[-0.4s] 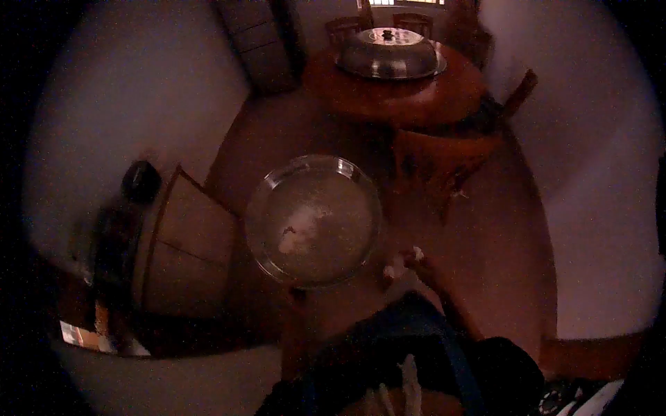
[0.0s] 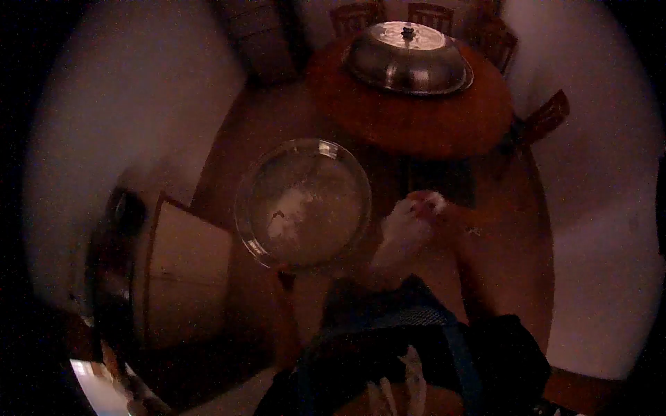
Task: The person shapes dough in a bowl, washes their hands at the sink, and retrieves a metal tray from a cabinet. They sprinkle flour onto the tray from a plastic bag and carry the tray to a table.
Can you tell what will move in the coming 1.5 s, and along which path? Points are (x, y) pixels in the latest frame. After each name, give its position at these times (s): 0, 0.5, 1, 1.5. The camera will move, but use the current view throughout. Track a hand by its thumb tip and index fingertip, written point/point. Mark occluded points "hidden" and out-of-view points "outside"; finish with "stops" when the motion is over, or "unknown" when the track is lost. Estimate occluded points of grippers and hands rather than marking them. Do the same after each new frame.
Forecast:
round metal tray with flour: (303, 206) (346, 136) (383, 112) (392, 110)
white plastic flour bag: (406, 229) (478, 152) (482, 96) (477, 93)
left hand: (286, 266)/(285, 255) (313, 205)/(317, 194) (351, 170)/(356, 160) (334, 131)/(338, 114)
right hand: (431, 206)/(427, 201) (512, 127)/(507, 122) (503, 70)/(501, 70) (493, 72)/(492, 72)

